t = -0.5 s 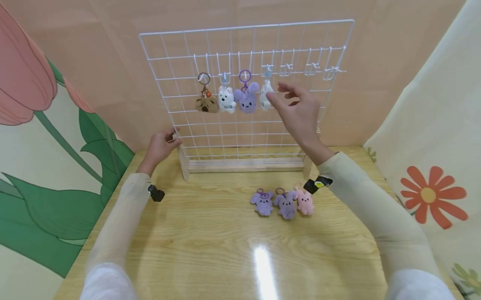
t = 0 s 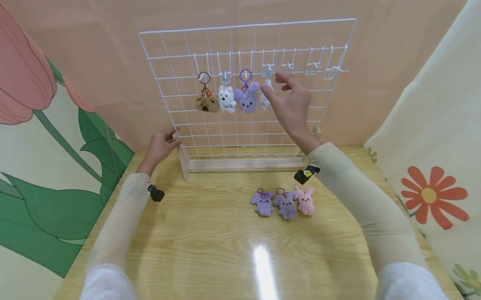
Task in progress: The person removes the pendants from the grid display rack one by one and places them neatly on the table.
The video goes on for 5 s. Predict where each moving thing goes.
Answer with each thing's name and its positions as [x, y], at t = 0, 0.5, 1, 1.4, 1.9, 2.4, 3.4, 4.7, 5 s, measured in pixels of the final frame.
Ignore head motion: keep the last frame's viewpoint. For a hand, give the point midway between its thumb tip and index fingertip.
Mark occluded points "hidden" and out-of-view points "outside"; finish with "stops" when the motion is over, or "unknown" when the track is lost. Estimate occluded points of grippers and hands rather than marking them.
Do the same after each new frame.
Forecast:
white plush bear keychain: [265, 98] [264, 95] [265, 95] [265, 96] [265, 99] [265, 109] [252, 152] [245, 188] [244, 195]
right hand: [277, 80] [278, 77] [276, 76] [278, 76] [279, 79] [279, 91] [263, 140] [255, 176] [253, 183]

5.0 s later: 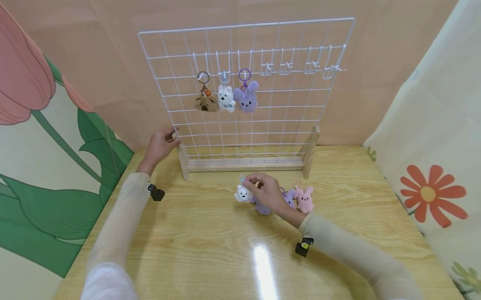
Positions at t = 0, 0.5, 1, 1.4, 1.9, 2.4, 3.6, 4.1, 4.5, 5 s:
white plush bear keychain: [243, 194] [241, 204] [241, 208] [242, 206] [242, 204] stops
right hand: [253, 183] [249, 194] [249, 199] [250, 195] [250, 192] [250, 192] [256, 170] [261, 143] [265, 113] [266, 85]

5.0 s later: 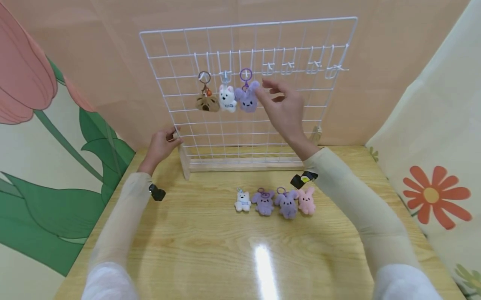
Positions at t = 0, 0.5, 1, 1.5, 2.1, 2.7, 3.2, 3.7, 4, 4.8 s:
purple plush bunny keychain: [248, 98] [248, 98] [246, 100] [246, 100] [246, 99] [247, 101] [248, 105] [245, 117] [240, 127] [233, 156]
right hand: [267, 85] [260, 76] [258, 75] [258, 74] [258, 73] [260, 75] [260, 77] [257, 89] [251, 103] [244, 137]

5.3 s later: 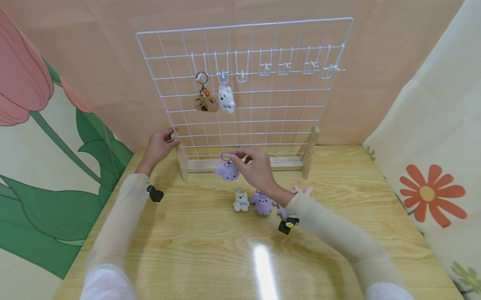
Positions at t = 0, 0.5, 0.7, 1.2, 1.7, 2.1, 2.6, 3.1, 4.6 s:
purple plush bunny keychain: [228, 171] [226, 184] [224, 189] [222, 200] [222, 211] [222, 208] [222, 205] [223, 202] [224, 199]
right hand: [239, 155] [235, 169] [234, 174] [231, 187] [231, 197] [231, 191] [232, 187] [232, 187] [238, 158]

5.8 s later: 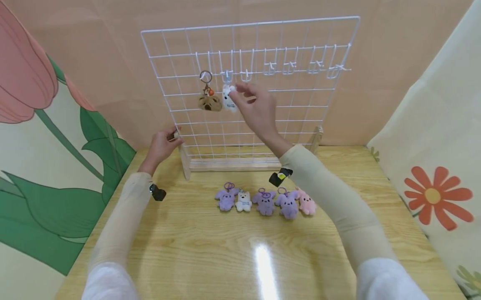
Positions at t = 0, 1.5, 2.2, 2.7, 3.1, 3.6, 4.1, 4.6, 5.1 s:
white plush bear keychain: [228, 99] [227, 98] [226, 100] [226, 106] [227, 105] [226, 107] [221, 124] [216, 142] [213, 157]
right hand: [241, 90] [234, 77] [236, 79] [236, 84] [236, 85] [235, 87] [229, 105] [223, 125] [219, 144]

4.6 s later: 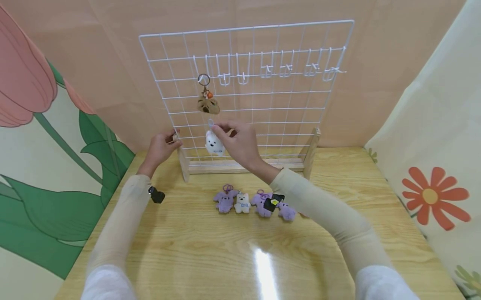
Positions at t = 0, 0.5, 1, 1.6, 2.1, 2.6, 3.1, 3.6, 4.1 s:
white plush bear keychain: [214, 144] [212, 159] [209, 173] [204, 190] [204, 205] [204, 210] [205, 206] [206, 203] [206, 202]
right hand: [221, 128] [217, 146] [216, 163] [211, 181] [209, 196] [209, 201] [211, 194] [213, 189] [215, 190]

